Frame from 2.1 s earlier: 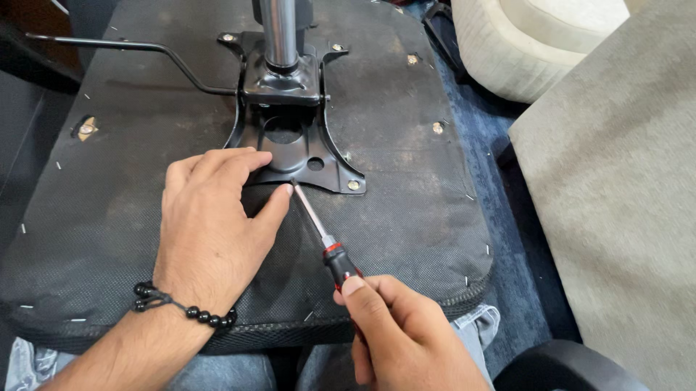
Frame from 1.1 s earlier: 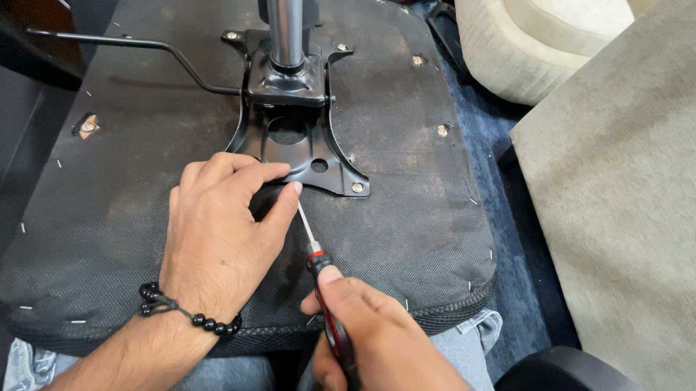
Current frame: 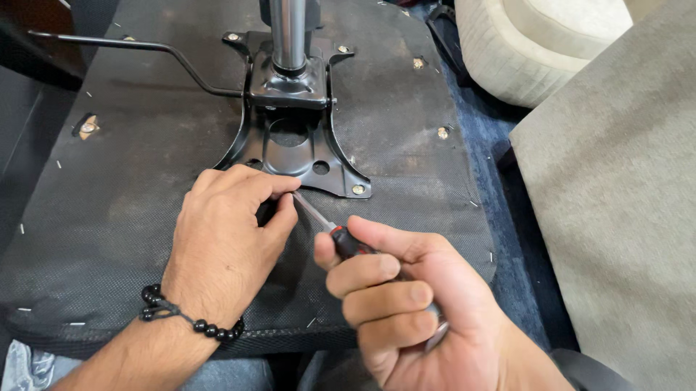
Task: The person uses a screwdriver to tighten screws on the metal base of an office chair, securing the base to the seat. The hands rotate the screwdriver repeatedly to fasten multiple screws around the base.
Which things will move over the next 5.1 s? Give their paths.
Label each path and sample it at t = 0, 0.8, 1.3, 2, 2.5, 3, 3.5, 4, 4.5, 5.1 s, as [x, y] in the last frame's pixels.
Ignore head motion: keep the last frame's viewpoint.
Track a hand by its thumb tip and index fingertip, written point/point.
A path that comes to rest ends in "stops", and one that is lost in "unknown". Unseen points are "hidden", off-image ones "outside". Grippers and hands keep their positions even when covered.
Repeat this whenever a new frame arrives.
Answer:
red and black screwdriver: [345, 240] [329, 260] [327, 265] [337, 239] [345, 238] [395, 183] [343, 202] [431, 203] [314, 219] [319, 172]
left hand: [287, 202]/[288, 184] [284, 199]/[286, 183] [288, 196]/[291, 180] [288, 199]/[293, 182] [295, 190]/[286, 177] [280, 174]/[277, 167] [228, 159]/[200, 127] [266, 182]/[225, 140] [296, 286]/[247, 201] [164, 164]/[65, 125]
right hand: [359, 224]/[336, 242] [340, 259]/[321, 287] [305, 280]/[349, 264] [359, 228]/[344, 238] [326, 267]/[325, 284] [399, 237]/[412, 196] [353, 262]/[364, 210] [473, 217]/[468, 209] [395, 233]/[365, 185] [371, 191]/[358, 160]

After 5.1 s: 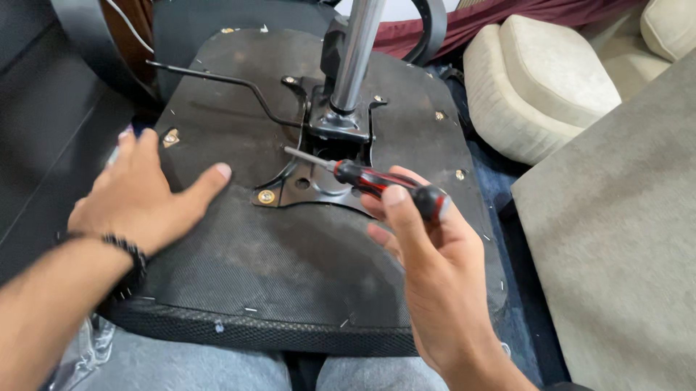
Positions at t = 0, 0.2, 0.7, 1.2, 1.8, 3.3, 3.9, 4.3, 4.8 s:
red and black screwdriver: [357, 176] [392, 181] [500, 175] [447, 171] [434, 174] [384, 118] [382, 126] [379, 150] [425, 102]
black office chair seat with metal base: [315, 177] [327, 184] [336, 166] [319, 166] [308, 148] [312, 162] [321, 173] [335, 175] [346, 163]
left hand: [226, 170]/[155, 135] [218, 150]/[193, 185] [229, 181]/[159, 151] [358, 230]/[289, 158] [296, 175]/[273, 127] [300, 199]/[299, 137] [273, 183]/[285, 129] [245, 183]/[276, 131] [223, 128]/[257, 139]
right hand: [397, 189]/[386, 172] [450, 187]/[422, 183] [560, 188]/[523, 192] [477, 141]/[449, 168] [481, 153]/[462, 169] [379, 140]/[384, 119] [354, 145]/[388, 132] [356, 162]/[385, 168] [393, 85]/[391, 118]

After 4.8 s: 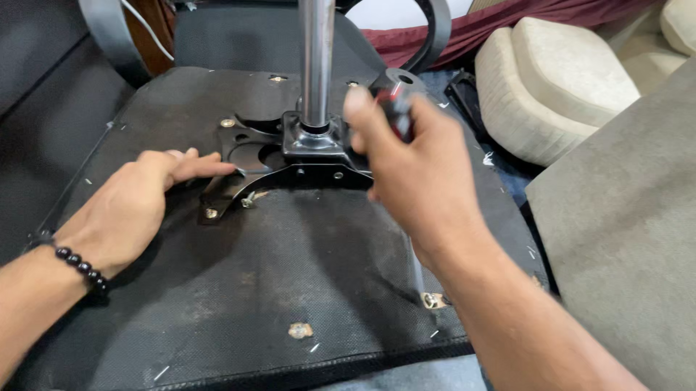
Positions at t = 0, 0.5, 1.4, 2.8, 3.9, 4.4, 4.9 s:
red and black screwdriver: [394, 113] [306, 139] [328, 260] [354, 249] [352, 253] [344, 265] [347, 260]
small metal screw: [249, 200] [249, 200] [252, 198] [273, 198] stops
left hand: [180, 155]/[226, 164] [218, 210]/[210, 156] [252, 204]/[242, 197] [260, 195]/[267, 192] stops
right hand: [349, 97]/[359, 134] [338, 1]/[327, 54] [350, 316]/[366, 289] [394, 275]/[379, 280] [398, 276]/[393, 303] [379, 294]/[367, 284] [377, 296]/[367, 284]

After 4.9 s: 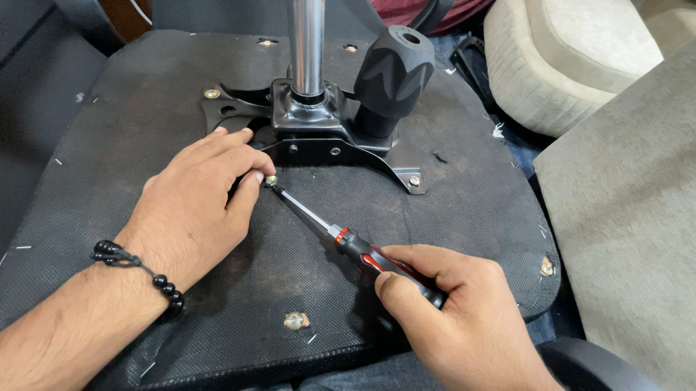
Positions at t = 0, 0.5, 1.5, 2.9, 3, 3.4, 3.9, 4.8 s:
red and black screwdriver: [353, 244] [345, 244] [342, 242] [317, 249] [323, 245] [322, 238] [328, 253] [321, 250]
left hand: [259, 175]/[264, 172] [257, 170]/[267, 161] [257, 178]/[255, 153] [242, 172]/[256, 156] [239, 173]/[253, 156] [289, 229]/[312, 199] [336, 283]/[348, 228] [319, 267]/[340, 223]
right hand: [386, 282]/[374, 268] [370, 286]/[367, 256] [361, 280]/[364, 252] [303, 282]/[335, 277] [320, 266]/[342, 276] [300, 252]/[336, 272] [340, 250]/[347, 287] [309, 283]/[359, 270]

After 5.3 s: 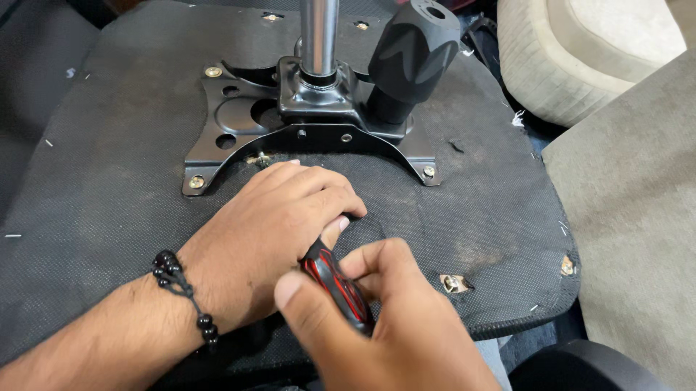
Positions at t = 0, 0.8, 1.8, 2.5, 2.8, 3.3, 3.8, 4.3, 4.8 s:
red and black screwdriver: [315, 252] [328, 243] [333, 236] [319, 242] [314, 236] [319, 221] [310, 228] [347, 240] [324, 236]
left hand: [342, 227]/[354, 210] [345, 238]/[359, 195] [335, 201]/[337, 191] [344, 205]/[333, 191] [342, 204]/[336, 197] [318, 212]/[337, 167] [315, 185]/[290, 144] [282, 178]/[243, 156] [262, 175]/[245, 162]
right hand: [306, 283]/[348, 293] [317, 276]/[360, 259] [369, 237]/[366, 306] [312, 301]/[362, 269] [324, 237]/[302, 267] [335, 247]/[360, 266] [348, 238]/[325, 287] [360, 255]/[360, 294] [333, 256]/[353, 299]

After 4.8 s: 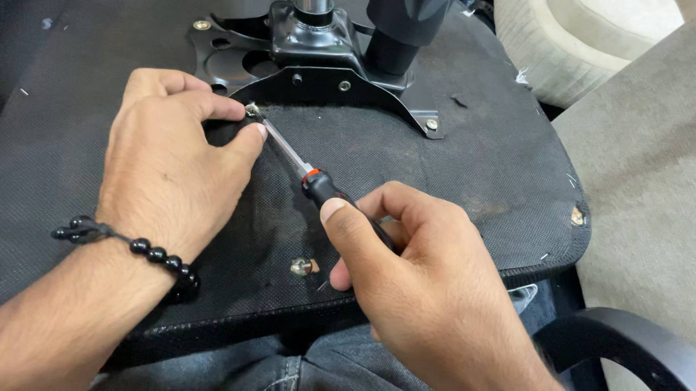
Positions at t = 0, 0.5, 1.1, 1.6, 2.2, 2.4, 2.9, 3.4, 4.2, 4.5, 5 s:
red and black screwdriver: [321, 189] [319, 189] [311, 188] [316, 195] [337, 189] [334, 196] [313, 203] [322, 179] [309, 183] [310, 171] [310, 191]
left hand: [255, 131]/[237, 118] [254, 128]/[248, 120] [257, 122]/[248, 108] [273, 105]/[263, 105] [337, 146]/[310, 152] [339, 159]/[331, 179] [325, 134]/[296, 166] [298, 114]/[276, 124] [294, 125]/[288, 172] [291, 115]/[289, 175] [284, 119]/[283, 182]
right hand: [330, 209]/[351, 255] [325, 218]/[348, 245] [302, 201]/[321, 250] [299, 229]/[345, 219] [376, 180]/[344, 205] [352, 168]/[312, 205] [324, 198]/[313, 254] [338, 203]/[339, 260] [308, 218]/[339, 261] [336, 185]/[295, 242] [311, 224]/[351, 241]

